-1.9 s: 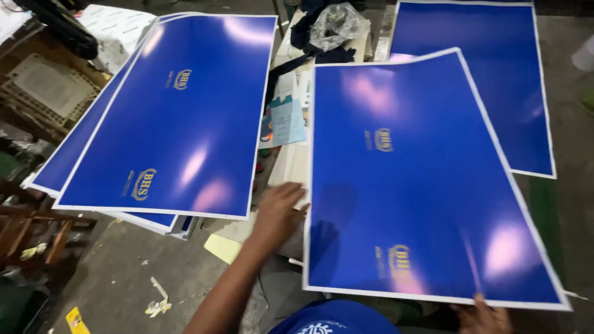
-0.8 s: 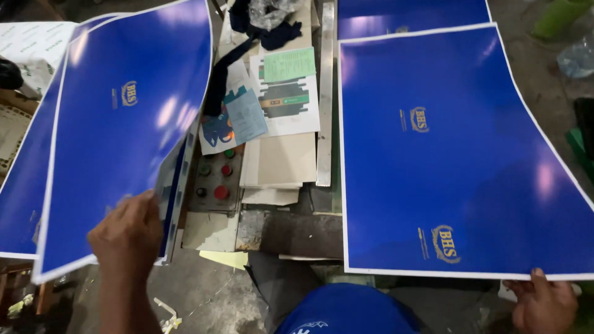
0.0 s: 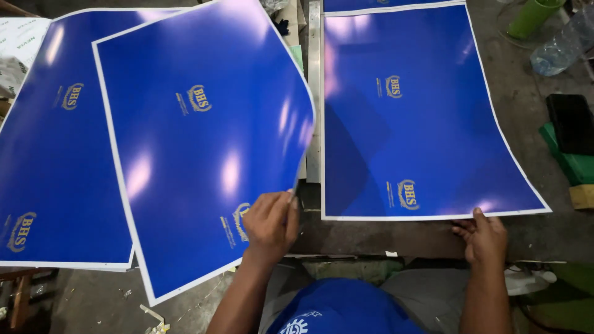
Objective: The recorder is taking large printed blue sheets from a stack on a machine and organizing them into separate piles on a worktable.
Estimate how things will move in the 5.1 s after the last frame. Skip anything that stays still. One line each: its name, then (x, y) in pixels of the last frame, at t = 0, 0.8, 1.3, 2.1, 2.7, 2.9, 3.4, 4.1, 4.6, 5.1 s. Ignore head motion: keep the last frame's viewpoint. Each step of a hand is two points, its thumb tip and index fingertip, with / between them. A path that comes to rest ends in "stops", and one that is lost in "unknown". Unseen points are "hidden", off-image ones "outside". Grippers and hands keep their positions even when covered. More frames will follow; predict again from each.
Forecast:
blue BHS printed sheet: (413, 116) (382, 28) (382, 28) (382, 28) (382, 28) (382, 28) hidden hidden hidden hidden
blue BHS printed sheet: (204, 139) (332, 143) (392, 150) (430, 149) (431, 148) (426, 142) (406, 117) (365, 25) stops
blue BHS printed sheet: (60, 148) (60, 148) (61, 141) (87, 102) (219, 129) (222, 130) (213, 145) (311, 156) (390, 147) (413, 149)
blue BHS printed sheet: hidden hidden hidden (76, 151) (76, 151) (76, 151) (76, 151) (76, 151) (67, 133) (76, 132)
left hand: (291, 197)/(289, 192) (397, 255)/(395, 235) (152, 204)/(130, 209) (44, 218)/(41, 239) (264, 189)/(260, 193) (274, 193)/(269, 198) (296, 199)/(293, 199) (419, 232)/(408, 212) (147, 205)/(137, 199) (126, 234)/(118, 237)
right hand: (476, 211)/(473, 209) (421, 236)/(415, 235) (484, 247)/(489, 229) (525, 266)/(526, 259) (519, 262)/(522, 257) (508, 257)/(508, 255) (482, 214)/(481, 206) (404, 247)/(402, 239) (482, 247)/(485, 235) (514, 260)/(514, 252)

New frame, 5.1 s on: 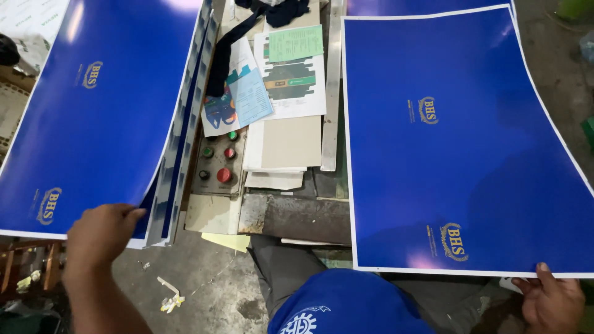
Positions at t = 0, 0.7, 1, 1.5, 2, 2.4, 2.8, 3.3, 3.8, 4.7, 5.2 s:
blue BHS printed sheet: (450, 144) (477, 147) (480, 147) (449, 110) outside stops
blue BHS printed sheet: (93, 111) (123, 98) (125, 95) (105, 110) (81, 130) (186, 177) (337, 139) (455, 132) (463, 140) (450, 119) outside
blue BHS printed sheet: hidden hidden hidden hidden (194, 104) (194, 104) (194, 104) (122, 112) (175, 129) (174, 134) (226, 162)
left hand: (144, 214)/(136, 216) (91, 192)/(76, 196) (93, 192)/(77, 195) (118, 202)/(98, 204) (178, 178)/(169, 180) (371, 192)/(366, 183) (289, 188)/(289, 175) (187, 212)/(176, 196) (253, 186)/(246, 186) (260, 184)/(255, 186) (349, 227)/(349, 213)
right hand: (543, 266)/(544, 257) (537, 269)/(541, 267) (525, 267)/(527, 264) (505, 212)/(508, 205) (443, 204)/(447, 189) (353, 226)/(348, 213) (433, 230)/(430, 226) (533, 249)/(534, 240) (535, 259)/(534, 253) (503, 222)/(503, 215) (423, 226)/(421, 212)

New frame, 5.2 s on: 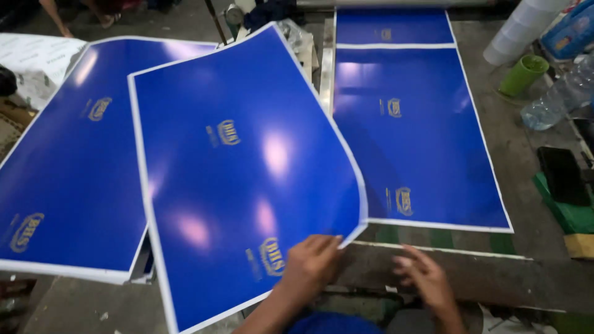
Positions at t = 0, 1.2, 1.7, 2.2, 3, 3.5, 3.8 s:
blue BHS printed sheet: (241, 176) (424, 182) (441, 181) (439, 180) (424, 140) (421, 29) (421, 29)
blue BHS printed sheet: (79, 153) (101, 123) (100, 116) (99, 109) (84, 108) (213, 172) (296, 187)
left hand: (339, 252)/(339, 238) (120, 237)/(92, 236) unknown
right hand: (406, 259)/(404, 246) (553, 294)/(549, 283) (576, 310)/(559, 303) (570, 311)/(563, 300) (518, 236)/(534, 230) (334, 276)/(336, 242) (387, 280)/(387, 260)

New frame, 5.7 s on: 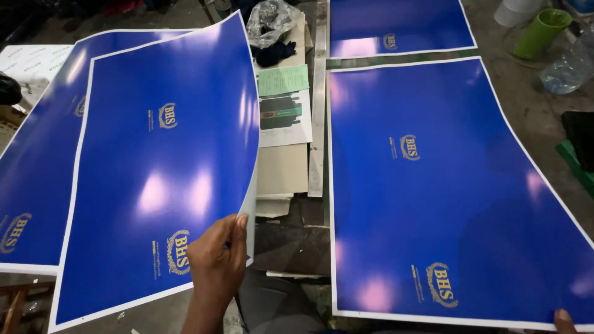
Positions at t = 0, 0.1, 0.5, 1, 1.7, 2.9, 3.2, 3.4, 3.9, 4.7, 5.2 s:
blue BHS printed sheet: hidden (431, 173) (420, 125) outside outside outside outside outside outside outside hidden
blue BHS printed sheet: (162, 167) (159, 159) (165, 153) (180, 162) (265, 121) (403, 159) (415, 162) (421, 147) (398, 121) outside outside
blue BHS printed sheet: (42, 167) (42, 167) (42, 167) (42, 167) (42, 167) (52, 126) (57, 103) (79, 116) (157, 138) (250, 142) (367, 143)
blue BHS printed sheet: hidden hidden hidden hidden hidden hidden (36, 143) (36, 143) (36, 143) (36, 143) (59, 135)
left hand: (244, 218)/(241, 217) (242, 215)/(239, 216) (248, 221)/(245, 221) (290, 224)/(288, 214) (328, 235)/(330, 218) (77, 210)/(71, 213) (28, 208)/(22, 205) (182, 192)/(181, 191) (283, 192)/(280, 189) (379, 225)/(378, 194) (143, 218)/(108, 227)

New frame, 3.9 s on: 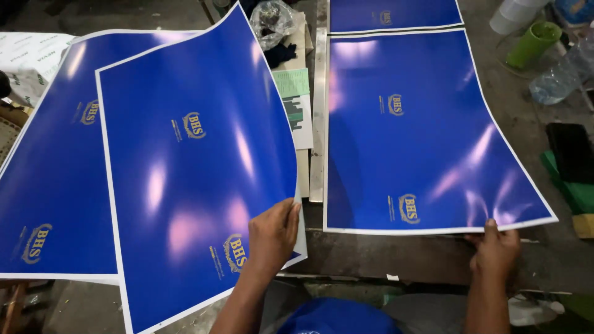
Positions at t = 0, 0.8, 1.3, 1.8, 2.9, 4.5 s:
blue BHS printed sheet: (413, 135) (391, 4) (391, 4) (391, 4) (391, 4) hidden
blue BHS printed sheet: (200, 172) (282, 164) (384, 155) (421, 152) (421, 158) (193, 72)
blue BHS printed sheet: (60, 176) (60, 176) (71, 151) (64, 144) (113, 160) hidden
blue BHS printed sheet: hidden hidden hidden hidden (212, 161) (106, 163)
left hand: (298, 206)/(294, 202) (394, 236)/(391, 206) (151, 231)/(116, 241) (98, 236)/(96, 241) (193, 211)/(188, 214) (231, 249)/(211, 209)

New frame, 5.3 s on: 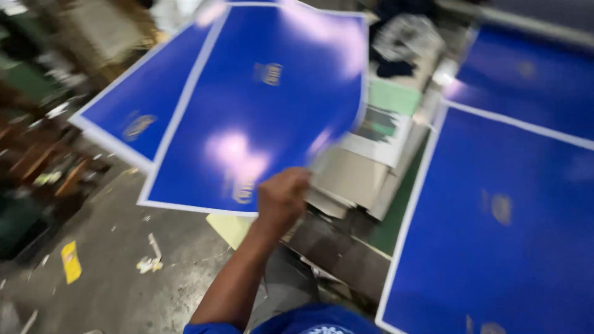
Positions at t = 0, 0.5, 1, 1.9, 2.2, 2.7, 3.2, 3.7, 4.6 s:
blue BHS printed sheet: hidden (535, 246) (539, 227) outside stops
blue BHS printed sheet: (260, 107) (277, 108) (281, 107) (395, 175) (440, 211) (503, 237) (511, 246) (509, 239) (504, 191)
blue BHS printed sheet: (139, 102) (139, 102) (139, 102) (139, 102) (139, 102) (203, 83) (226, 73) (282, 120) (294, 136)
left hand: (306, 178)/(309, 177) (292, 169)/(291, 174) (292, 172)/(289, 189) (450, 301)/(462, 275) (272, 182)/(277, 170) (203, 193)/(185, 188) (196, 179)/(191, 178) (344, 203)/(336, 200) (356, 209)/(357, 200)

